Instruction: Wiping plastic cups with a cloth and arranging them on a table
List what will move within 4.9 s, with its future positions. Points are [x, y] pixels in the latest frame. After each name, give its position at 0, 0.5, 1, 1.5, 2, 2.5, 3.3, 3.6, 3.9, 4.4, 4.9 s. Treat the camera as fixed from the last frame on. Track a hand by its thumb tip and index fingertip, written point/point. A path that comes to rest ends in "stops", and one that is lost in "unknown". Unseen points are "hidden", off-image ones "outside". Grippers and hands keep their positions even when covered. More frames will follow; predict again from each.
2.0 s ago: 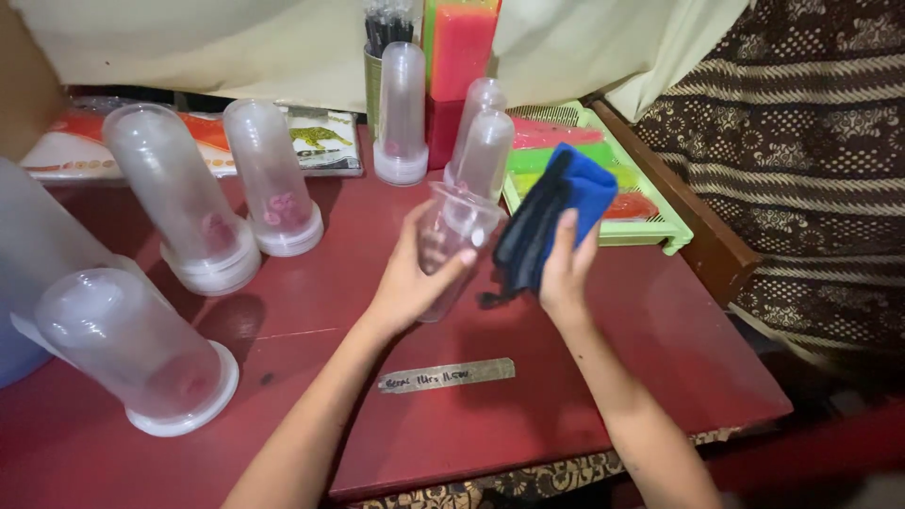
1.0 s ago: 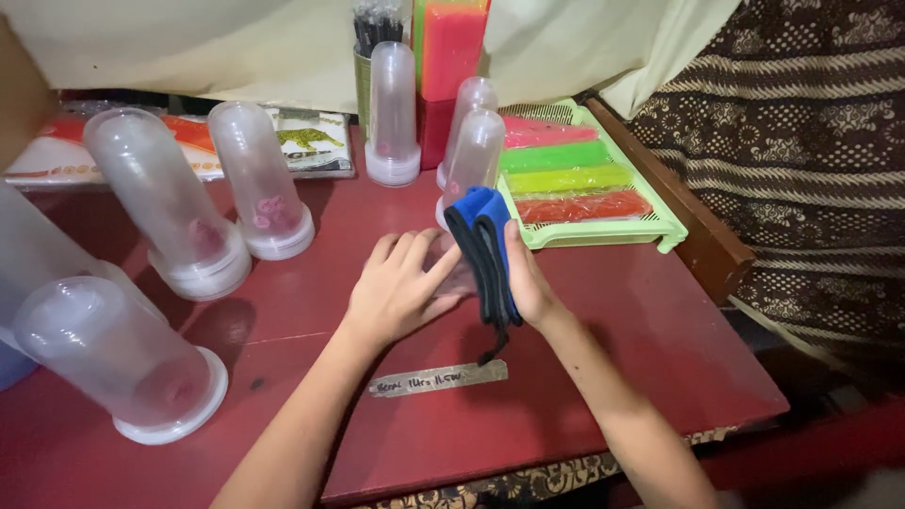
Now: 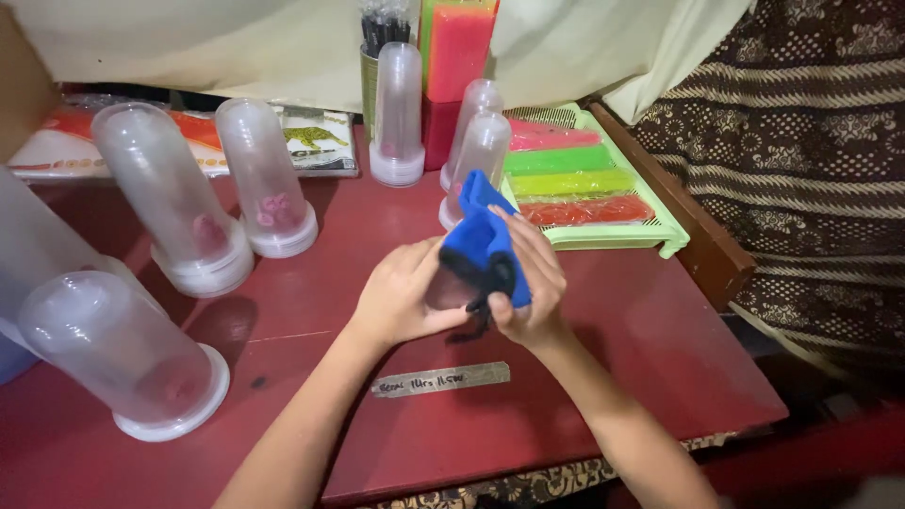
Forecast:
blue cloth with black trim: [485, 249] [498, 263] [510, 251] [557, 231] [517, 251] [559, 215] [474, 265] [473, 262] [471, 258] [468, 236] [431, 246]
clear plastic cup: [450, 280] [460, 276] [468, 287] [521, 265] [488, 274] [447, 248] hidden hidden hidden [441, 296] [407, 235]
left hand: [478, 307]/[454, 243] [482, 310]/[463, 227] [466, 272]/[457, 213] [446, 268]/[473, 222] [499, 310]/[484, 234] [473, 268]/[431, 222] [442, 290]/[431, 253] [449, 290]/[428, 259] [461, 297]/[447, 241] [480, 288]/[450, 237] [458, 259]/[429, 221]
right hand: [491, 308]/[489, 226] [511, 273]/[503, 271] [541, 232]/[532, 274] [608, 191]/[569, 210] [591, 208]/[553, 205] [629, 198]/[585, 179] [454, 351]/[440, 253] [486, 277]/[468, 226] [501, 279]/[480, 222] [495, 290]/[499, 211] [452, 299]/[457, 224]

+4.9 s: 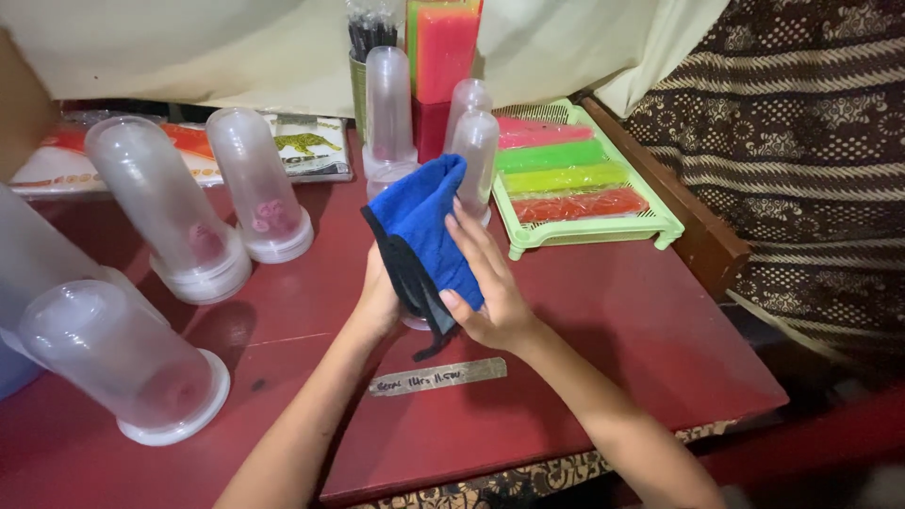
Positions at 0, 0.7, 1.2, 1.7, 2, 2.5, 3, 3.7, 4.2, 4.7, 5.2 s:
blue cloth with black trim: [423, 243] [451, 229] [491, 218] [452, 225] [432, 296] [428, 305] [436, 289] [437, 299] [427, 302] [432, 302] [420, 306]
clear plastic cup: [400, 233] [427, 222] [389, 227] [351, 211] [345, 209] [395, 217] [496, 143] [516, 140] [515, 140] [506, 145] [454, 164]
left hand: [452, 255]/[422, 219] [453, 246]/[398, 213] [411, 214]/[369, 208] [369, 200]/[330, 199] [366, 201]/[320, 199] [338, 208]/[376, 185] [460, 356]/[440, 305] [420, 279]/[411, 274] [393, 290]/[355, 291] [405, 314]/[383, 309] [393, 294]/[353, 250]
right hand: [444, 294]/[447, 220] [435, 273]/[468, 204] [541, 207]/[520, 192] [471, 273]/[451, 213] [432, 313]/[426, 284] [435, 267]/[430, 236] [533, 203]/[481, 218] [544, 197]/[487, 206] [546, 199]/[490, 207] [539, 203]/[483, 208] [476, 232]/[492, 197]

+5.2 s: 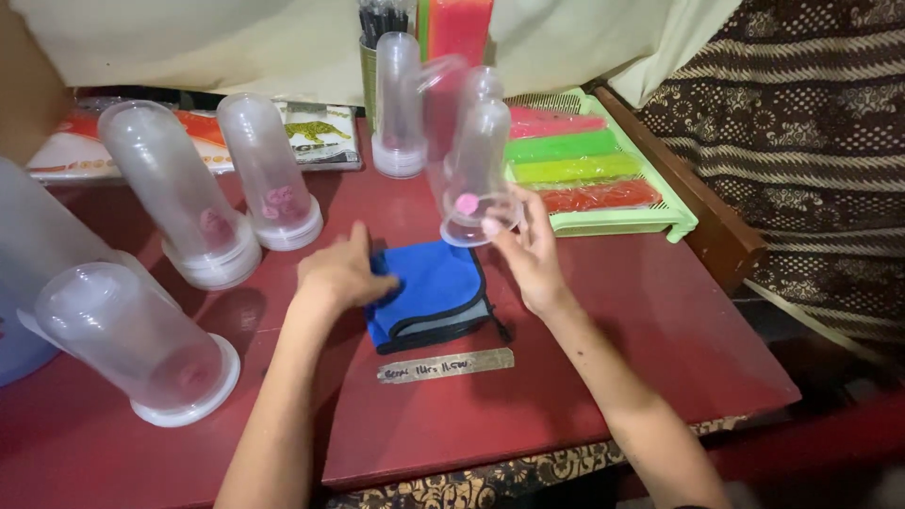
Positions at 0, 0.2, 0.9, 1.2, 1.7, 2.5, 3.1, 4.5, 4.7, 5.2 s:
clear plastic cup: [464, 153] [432, 184] [443, 190] [460, 198] [460, 200] [477, 192] [467, 187] [482, 211] [473, 213] [466, 226]
left hand: [401, 284]/[361, 240] [398, 237]/[353, 172] [422, 227]/[380, 141] [439, 236]/[421, 158] [439, 235]/[424, 161] [447, 227]/[427, 164] [442, 223]/[427, 164] [488, 285]/[443, 165] [487, 288]/[432, 159] [465, 272]/[446, 190]
right hand: [485, 222]/[502, 187] [464, 245]/[500, 188] [459, 246]/[492, 188] [453, 250]/[486, 196] [449, 255]/[480, 213] [442, 255]/[466, 230] [486, 235]/[499, 192] [532, 226]/[486, 238] [507, 241]/[465, 251] [526, 253]/[463, 249]

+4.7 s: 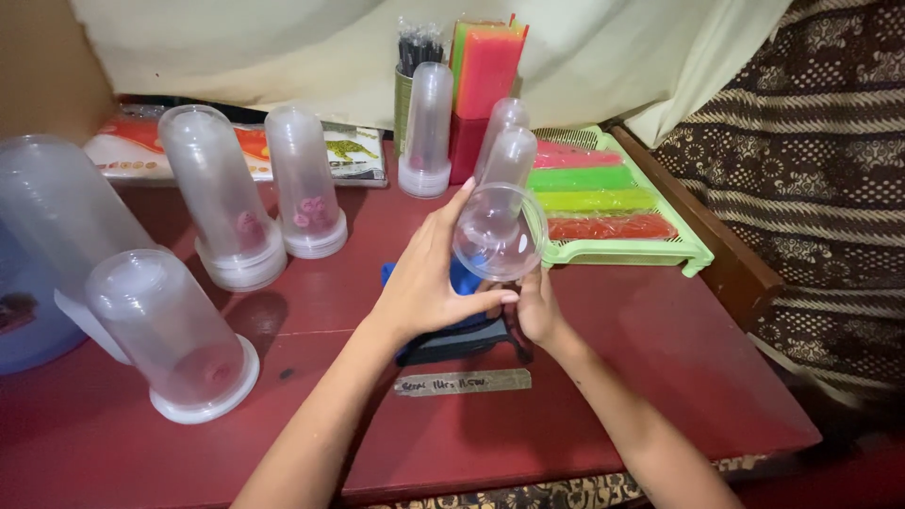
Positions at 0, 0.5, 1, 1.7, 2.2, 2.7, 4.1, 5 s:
clear plastic cup: [499, 233] [493, 244] [506, 257] [475, 236] [500, 222] [490, 232] [163, 285] [173, 343]
left hand: [514, 304]/[469, 177] [496, 286]/[479, 208] [420, 226]/[474, 200] [379, 196]/[451, 192] [492, 246]/[470, 190] [463, 228]/[457, 200] [431, 221]/[439, 230] [424, 227]/[429, 235]
right hand: [528, 264]/[485, 272] [549, 275]/[483, 269] [550, 245]/[492, 316] [510, 251]/[475, 258] [510, 250]/[502, 236] [501, 252]/[497, 225] [199, 326]/[160, 240] [239, 366]/[230, 287]

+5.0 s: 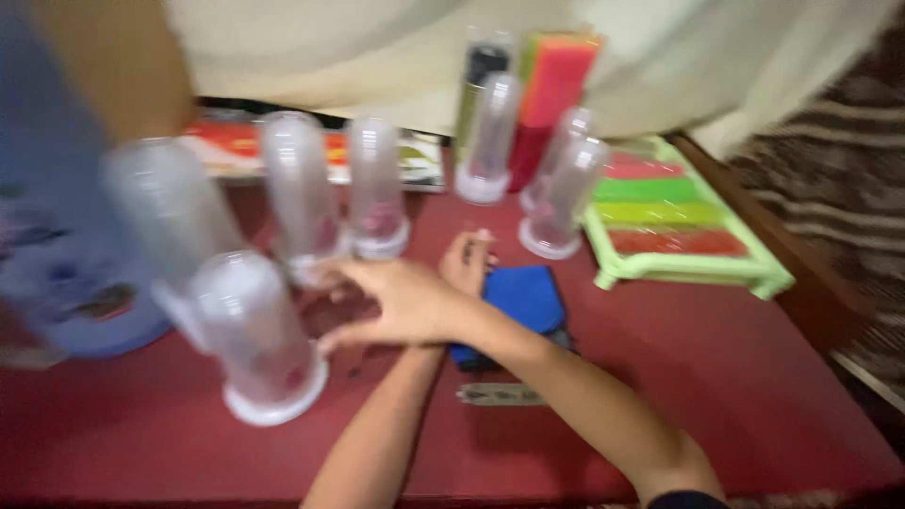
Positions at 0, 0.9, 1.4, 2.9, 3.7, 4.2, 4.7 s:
stack of clear plastic cups: [564, 198] [622, 200] [606, 231] [510, 173] [556, 216] [614, 199] [611, 213]
left hand: [486, 234]/[489, 241] [539, 263]/[493, 200] [563, 272]/[520, 208] [509, 238]/[441, 205] [508, 270]/[485, 208] [494, 278]/[491, 257] [491, 278]/[489, 255]
right hand: [325, 355]/[316, 279] [676, 163]/[623, 174] [615, 185]/[599, 202] [562, 233]/[550, 222] [538, 239]/[558, 217] [579, 216]/[620, 193] [573, 228]/[620, 201]

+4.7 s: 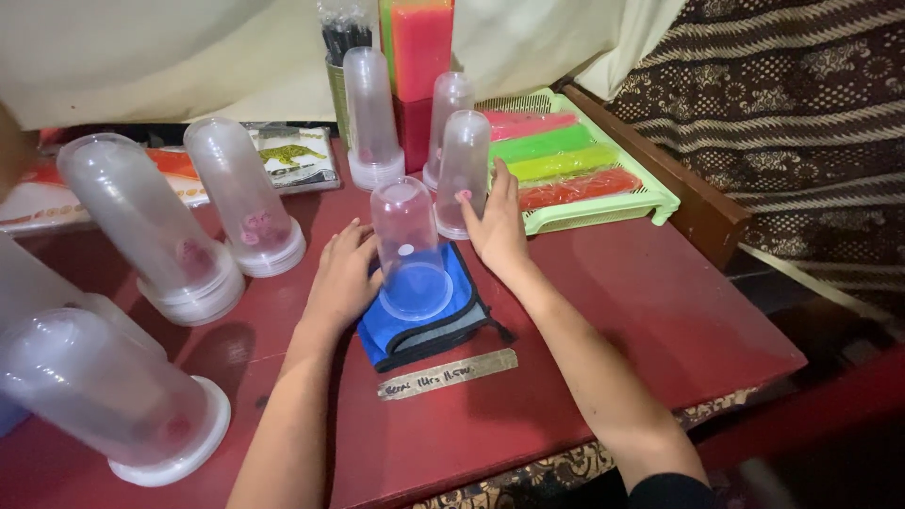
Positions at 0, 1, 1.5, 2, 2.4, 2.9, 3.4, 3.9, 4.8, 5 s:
blue cloth with black trim: [420, 311] [420, 311] [420, 311] [420, 311] [424, 296] [448, 224] [417, 238] [437, 243] stops
clear plastic cup: [410, 249] [417, 226] [390, 240] [335, 226] [328, 213] [336, 215] [382, 213] [420, 230] stops
left hand: [393, 265]/[387, 243] [417, 227]/[403, 188] [329, 190]/[289, 173] [341, 186]/[260, 172] [272, 185]/[281, 175] [311, 177]/[280, 176] [371, 205]/[333, 182] [391, 223]/[364, 185] [413, 218]/[390, 175] [399, 223]/[390, 180]
right hand: [459, 195]/[497, 157] [454, 183]/[415, 223] [390, 237]/[408, 187] [392, 275]/[385, 246] [424, 265]/[417, 242] [467, 180]/[465, 180] [430, 202]/[443, 170] [459, 159]/[425, 164] [458, 184]/[462, 175] [460, 187]/[461, 175]

